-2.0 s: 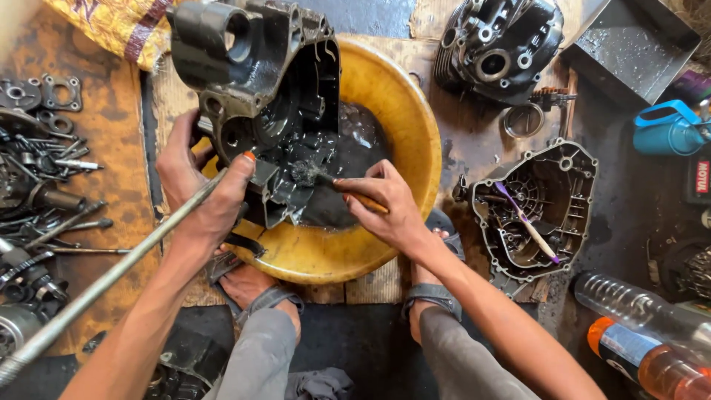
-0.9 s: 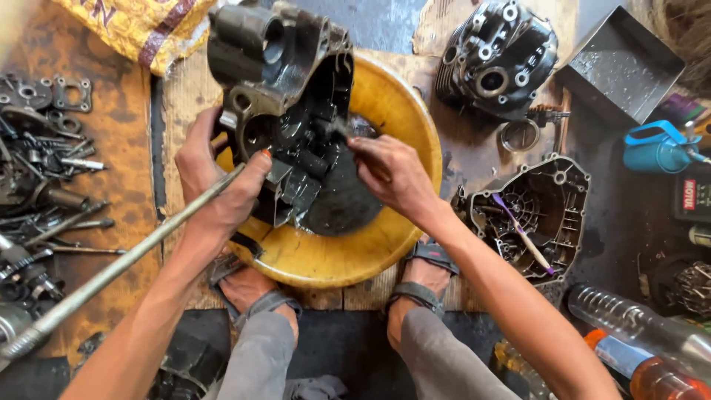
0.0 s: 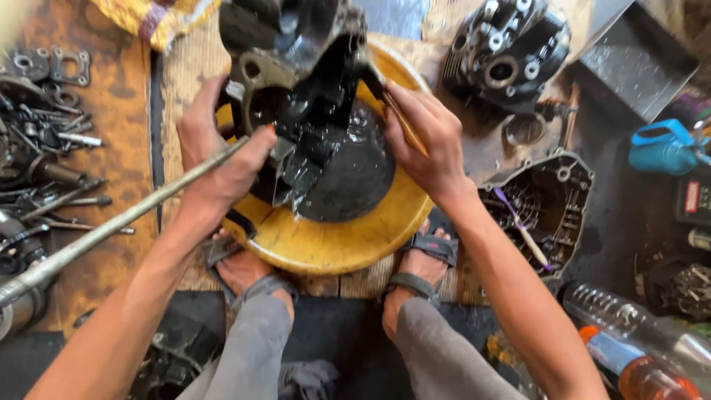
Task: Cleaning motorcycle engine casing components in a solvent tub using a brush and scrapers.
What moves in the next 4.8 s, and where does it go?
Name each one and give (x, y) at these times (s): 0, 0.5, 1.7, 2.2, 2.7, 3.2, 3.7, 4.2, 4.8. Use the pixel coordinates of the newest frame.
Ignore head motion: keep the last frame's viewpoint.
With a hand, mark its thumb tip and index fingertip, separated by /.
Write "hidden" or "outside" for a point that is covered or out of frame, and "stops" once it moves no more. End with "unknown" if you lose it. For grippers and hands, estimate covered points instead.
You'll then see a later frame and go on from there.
black crankcase half with long stud: (291, 94) (272, 93) (278, 100) (279, 99) (281, 99) (287, 116) (286, 133) (287, 116) (283, 115)
paintbrush with wooden handle: (391, 102) (375, 128) (358, 139) (361, 162) (335, 194) (320, 189) (351, 179) (345, 179) (346, 169)
left hand: (269, 137)/(227, 85) (258, 133)/(224, 94) (261, 137)/(235, 97) (263, 139)/(232, 92) (266, 144)/(236, 99) (269, 152)/(235, 103) (273, 171)/(241, 125) (279, 160)/(245, 118) (272, 162)/(240, 117)
right hand: (387, 121)/(384, 96) (378, 150)/(372, 125) (365, 161)/(350, 139) (371, 172)/(363, 161) (344, 198)/(336, 181) (332, 196)/(318, 181) (349, 191)/(336, 181) (351, 191)/(336, 178) (355, 178)/(345, 164)

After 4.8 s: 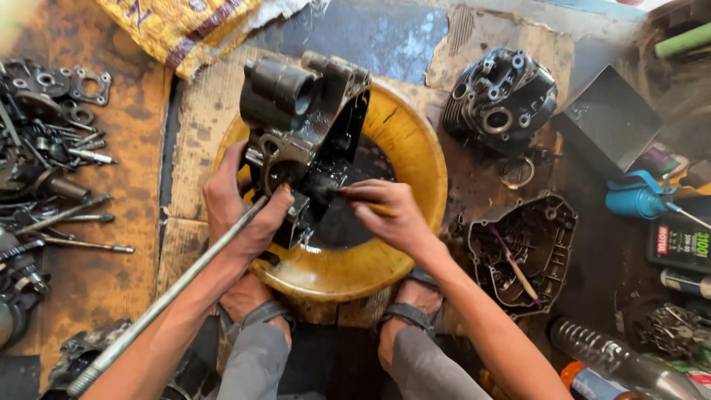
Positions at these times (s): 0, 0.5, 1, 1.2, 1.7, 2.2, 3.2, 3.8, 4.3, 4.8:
black crankcase half with long stud: (303, 144) (303, 145) (299, 140) (299, 140) (301, 140) (274, 138) (306, 161) (293, 164) (288, 162) (285, 160)
paintbrush with wooden handle: (350, 197) (339, 207) (364, 214) (375, 211) (358, 165) (347, 197) (403, 213) (340, 200) (369, 185) (386, 191)
left hand: (288, 187)/(262, 142) (287, 184)/(260, 140) (286, 185)/(259, 140) (288, 184)/(260, 141) (292, 185)/(262, 141) (253, 179)/(230, 144) (261, 183)/(258, 163) (246, 177)/(248, 160) (242, 177)/(245, 159) (236, 174)/(240, 156)
right hand: (358, 205)/(350, 191) (343, 218)/(337, 202) (367, 220)/(359, 209) (376, 214)/(368, 202) (358, 172)/(348, 154) (348, 202)/(336, 187) (397, 218)/(397, 200) (348, 214)/(341, 198) (371, 193)/(364, 180) (387, 195)/(380, 182)

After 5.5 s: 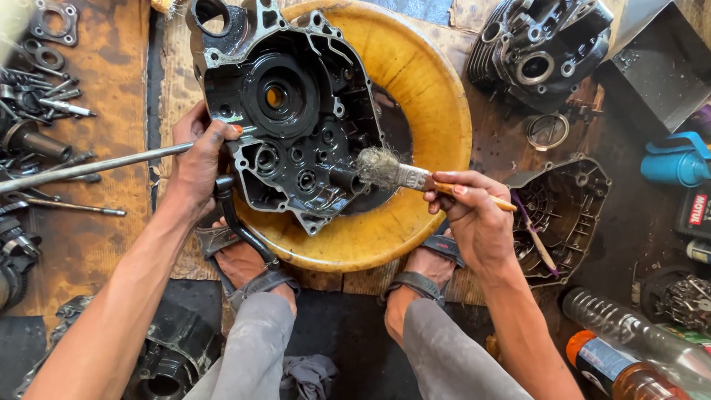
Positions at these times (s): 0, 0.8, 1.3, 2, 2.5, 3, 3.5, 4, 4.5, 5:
paintbrush with wooden handle: (428, 181) (427, 191) (453, 185) (452, 183) (457, 175) (441, 175) (406, 185) (404, 205) stops
left hand: (235, 130)/(236, 114) (217, 149)/(190, 159) (243, 162)/(199, 165) (252, 169)/(199, 164) (241, 168)/(170, 138) (255, 162)/(188, 142) (250, 165)/(190, 145) (245, 171)/(187, 146) stops
right hand: (460, 188)/(440, 176) (453, 205)/(438, 187) (467, 198)/(459, 180) (457, 190)/(453, 174) (485, 184)/(470, 174) (457, 176)/(449, 166) (415, 216)/(408, 192) (383, 186)/(366, 166) (378, 177)/(358, 160) (376, 184)/(349, 161)

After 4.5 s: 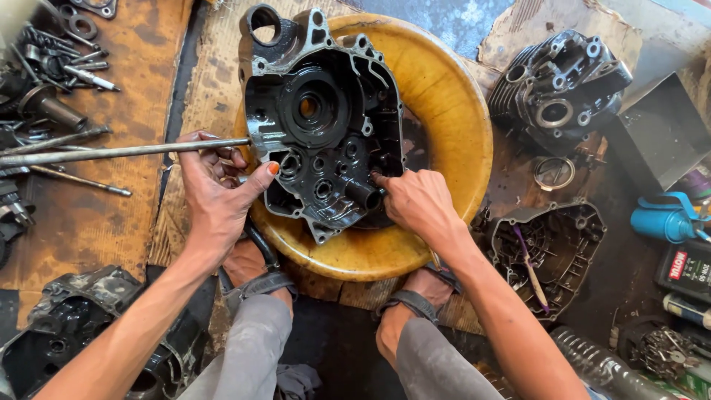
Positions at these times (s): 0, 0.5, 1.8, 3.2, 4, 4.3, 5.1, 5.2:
black crankcase half with long stud: (322, 126) (320, 126) (321, 126) (319, 129) (291, 126) (327, 131) (326, 127) (326, 125)
paintbrush with wooden handle: (437, 227) (437, 227) (437, 227) (437, 227) (437, 227) (437, 227) (419, 195) (353, 198)
left hand: (273, 169)/(219, 137) (272, 169)/(217, 135) (274, 169)/(218, 138) (257, 167)/(217, 145) (258, 151)/(237, 136) (275, 160)/(226, 133) (274, 164)/(222, 137) (275, 165)/(224, 141)
right hand: (395, 192)/(376, 173) (392, 198)/(368, 172) (381, 169)/(385, 172) (462, 225)/(465, 215) (455, 224)/(467, 207) (423, 250)/(450, 224) (416, 196)/(413, 178) (360, 216)/(351, 194)

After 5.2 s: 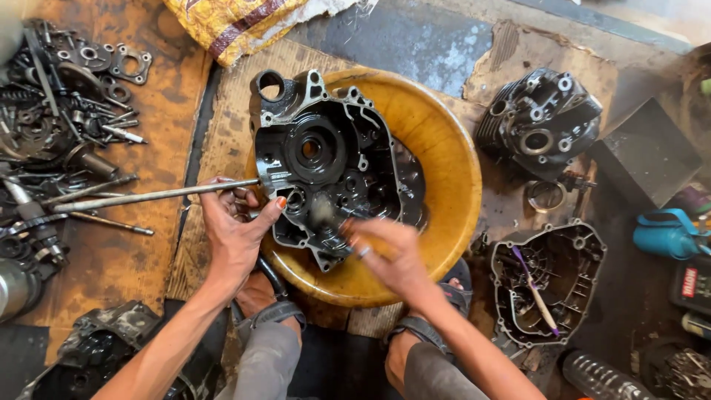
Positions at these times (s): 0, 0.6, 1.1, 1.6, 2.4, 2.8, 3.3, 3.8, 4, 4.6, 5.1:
paintbrush with wooden handle: (347, 230) (365, 217) (369, 219) (359, 227) (433, 221) (356, 238) (336, 226) (334, 235) (339, 229) (355, 208) (352, 206)
right hand: (358, 245)/(349, 226) (365, 240)/(358, 225) (369, 234)/(359, 216) (360, 234)/(350, 221) (433, 226)/(427, 216) (362, 237)/(352, 227) (351, 234)/(337, 217) (354, 246)/(338, 232) (357, 246)/(340, 229) (349, 231)/(342, 222) (346, 225)/(338, 216)

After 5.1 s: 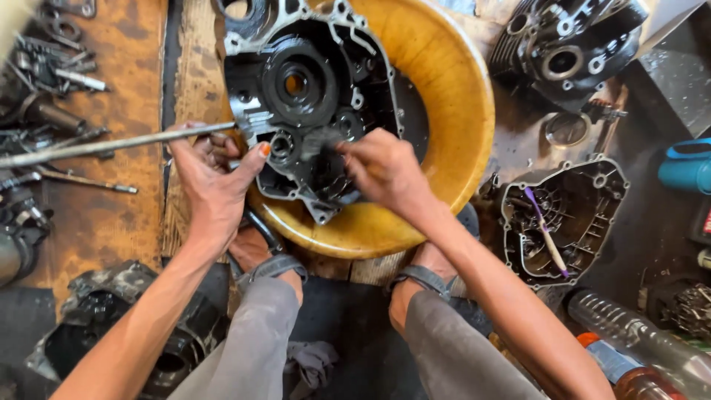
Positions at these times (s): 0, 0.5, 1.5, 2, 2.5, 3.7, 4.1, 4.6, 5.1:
paintbrush with wooden handle: (344, 149) (324, 183) (340, 186) (357, 149) (437, 157) (415, 177) (310, 166) (317, 154) (332, 139)
right hand: (340, 173)/(331, 162) (338, 177)/(336, 169) (342, 181)/(337, 173) (357, 155)/(356, 151) (432, 162)/(427, 151) (413, 178)/(411, 166) (332, 177)/(319, 158) (327, 163)/(325, 161) (326, 152)/(319, 145)

